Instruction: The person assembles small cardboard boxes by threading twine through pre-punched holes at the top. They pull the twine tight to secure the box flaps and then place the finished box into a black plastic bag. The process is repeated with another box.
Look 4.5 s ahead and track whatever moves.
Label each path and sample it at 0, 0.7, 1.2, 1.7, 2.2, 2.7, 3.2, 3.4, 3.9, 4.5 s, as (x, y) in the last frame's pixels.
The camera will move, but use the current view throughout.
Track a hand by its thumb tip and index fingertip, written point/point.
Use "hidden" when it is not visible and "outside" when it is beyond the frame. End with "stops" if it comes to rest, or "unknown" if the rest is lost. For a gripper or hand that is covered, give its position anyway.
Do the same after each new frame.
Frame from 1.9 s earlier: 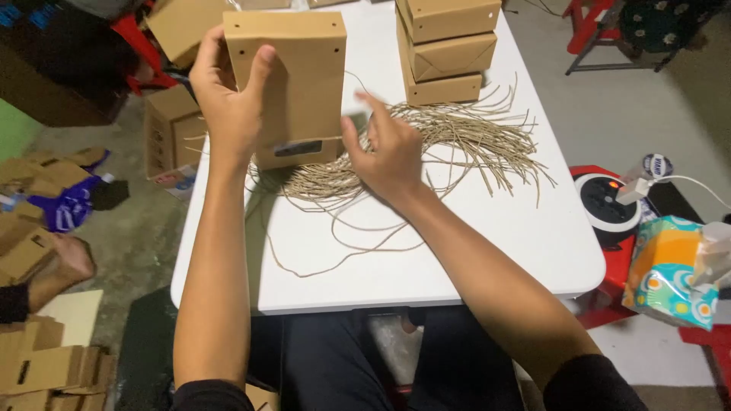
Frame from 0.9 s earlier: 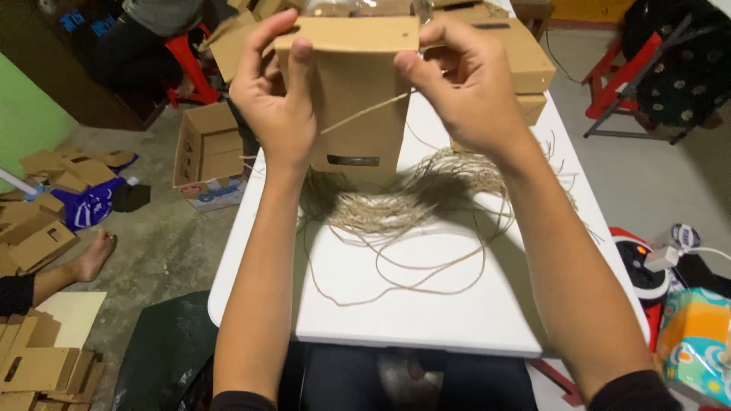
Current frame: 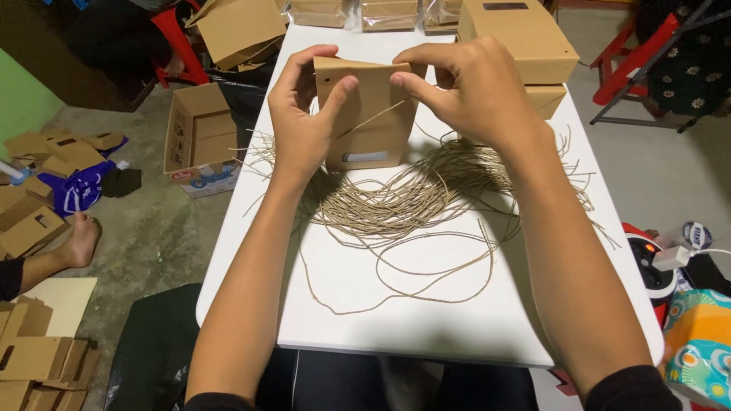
kraft cardboard box with window: (368, 114) (374, 128) (374, 118) (375, 121) (370, 111) (366, 106) (354, 108) (358, 114) (368, 126) (352, 125)
single twine strand: (377, 115) (374, 126) (391, 124) (392, 130) (434, 115) (470, 41) (436, 40) (424, 40) (395, 68) (356, 59)
left hand: (353, 78)/(335, 50) (364, 91)/(357, 82) (345, 82)/(340, 86) (356, 85)/(346, 69) (344, 78)/(345, 64) (338, 74)/(333, 59) (316, 69)/(312, 54) (325, 74)/(306, 39) (375, 76)/(370, 61) (325, 64)/(323, 60)
right hand: (394, 79)/(399, 75) (366, 92)/(378, 87) (398, 88)/(415, 43) (404, 91)/(410, 89) (422, 75)/(473, 107) (462, 49)/(447, 69) (471, 23)/(504, 58) (402, 55)/(403, 57) (393, 69)/(395, 77) (384, 58)/(393, 86)

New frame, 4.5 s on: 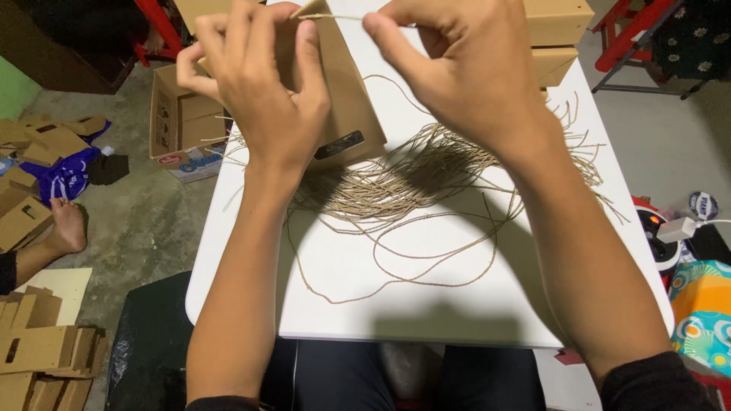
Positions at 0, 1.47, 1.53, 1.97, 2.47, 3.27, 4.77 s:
kraft cardboard box with window: (337, 97) (363, 92) (366, 94) (366, 61) (440, 73) (448, 88) (460, 148)
single twine strand: (337, 17) (373, 49) (374, 50) (406, 110) (532, 105) (510, 134) (528, 161)
left hand: (301, 24)/(299, 20) (354, 47)/(362, 44) (354, 50)/(366, 45) (392, 71)/(401, 71) (450, 117)/(457, 138) (444, 125)/(456, 139) (433, 129)/(437, 78)
right hand: (370, 15)/(382, 49) (378, 32)/(417, 86) (387, 29)/(435, 86) (390, 26)/(395, 43) outside/(513, 8) (466, 28)/(464, 44) (453, 95)/(435, 97)

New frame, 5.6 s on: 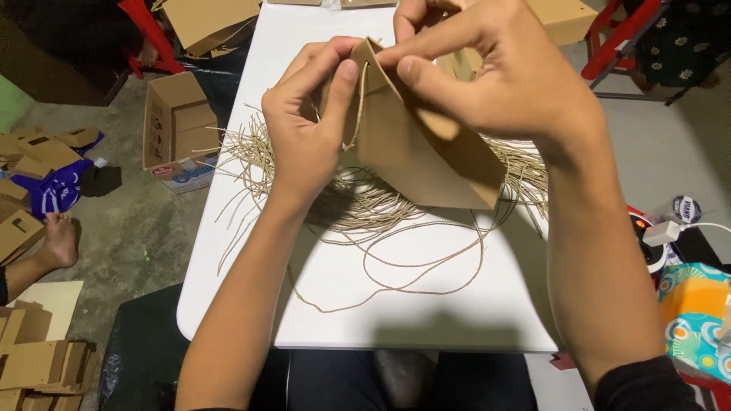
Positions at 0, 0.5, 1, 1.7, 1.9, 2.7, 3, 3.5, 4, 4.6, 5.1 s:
kraft cardboard box with window: (423, 143) (407, 159) (384, 161) (355, 166) (323, 184) (254, 185) (287, 187) (320, 203) (334, 201) (378, 199) (362, 149)
single twine strand: (361, 105) (339, 100) (368, 79) (378, 54) (374, 57) (364, 64) (273, 140) (323, 139) (340, 141) (333, 88) (339, 26)
left hand: (350, 65)/(363, 43) (343, 66)/(357, 41) (337, 69)/(341, 48) (298, 63)/(315, 57) (271, 61)/(278, 49) (187, 74)/(197, 36) (246, 73)/(250, 43) (298, 77)/(310, 62) (306, 74)/(323, 67) (325, 72)/(319, 3) (284, 48)/(287, 14)
right hand: (393, 60)/(376, 65) (367, 53)/(365, 59) (402, 76)/(408, 72) outside/(456, 71) (464, 45)/(433, 106) outside outside (328, 57)/(332, 74) (320, 71)/(328, 90) (338, 75)/(340, 83) outside

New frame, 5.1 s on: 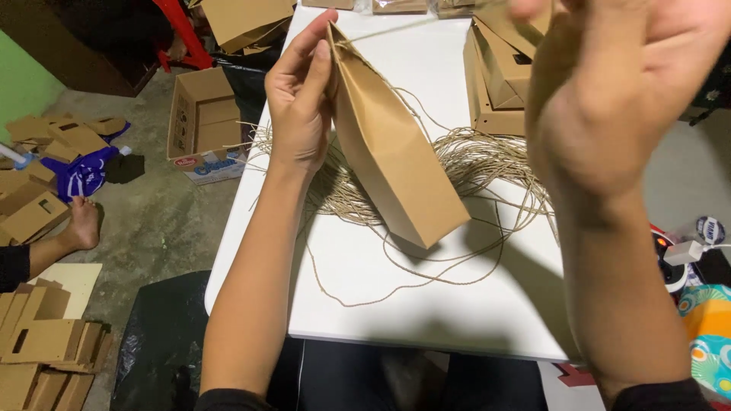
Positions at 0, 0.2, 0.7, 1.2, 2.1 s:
kraft cardboard box with window: (391, 148) (384, 138) (342, 103) (362, 96) (493, 157)
single twine strand: (388, 30) (435, 80) (380, 80) (425, 26) (545, 38)
left hand: (325, 48)/(330, 16) (311, 43)/(310, 12) (245, 32)/(236, 3) (291, 40)/(302, 18) outside
right hand: outside/(561, 11) outside (424, 69)/(434, 91) outside/(543, 19) outside

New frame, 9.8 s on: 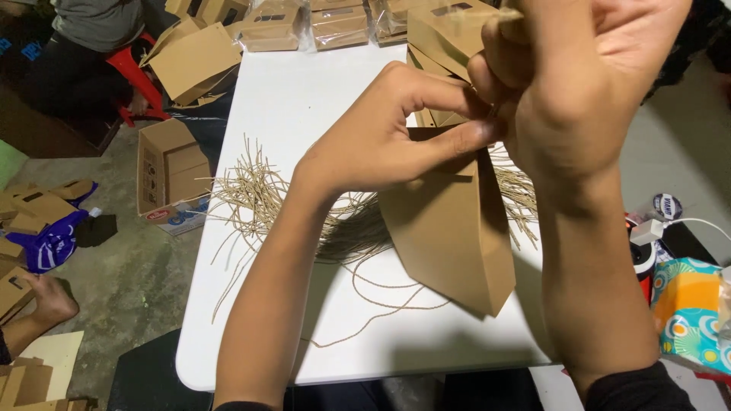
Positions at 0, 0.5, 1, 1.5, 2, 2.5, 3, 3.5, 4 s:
kraft cardboard box with window: (451, 223) (461, 220) (432, 219) (433, 219) (417, 219) (403, 218) (425, 208) (477, 220) (468, 231)
single twine strand: (497, 16) (472, 34) (526, 38) (497, 35) (372, 50) (390, 58) (424, 185) (539, 70) (567, 59)
left hand: (495, 132)/(483, 147) (494, 128)/(483, 148) (293, 20)/outside outside outside/(385, 22) outside (445, 68)/(483, 28) (509, 130)/(525, 162) (509, 128)/(520, 161)
right hand: outside/(592, 33) outside/(594, 16) outside outside outside/(418, 67) (569, 13)/(326, 32) outside/(528, 5) outside outside

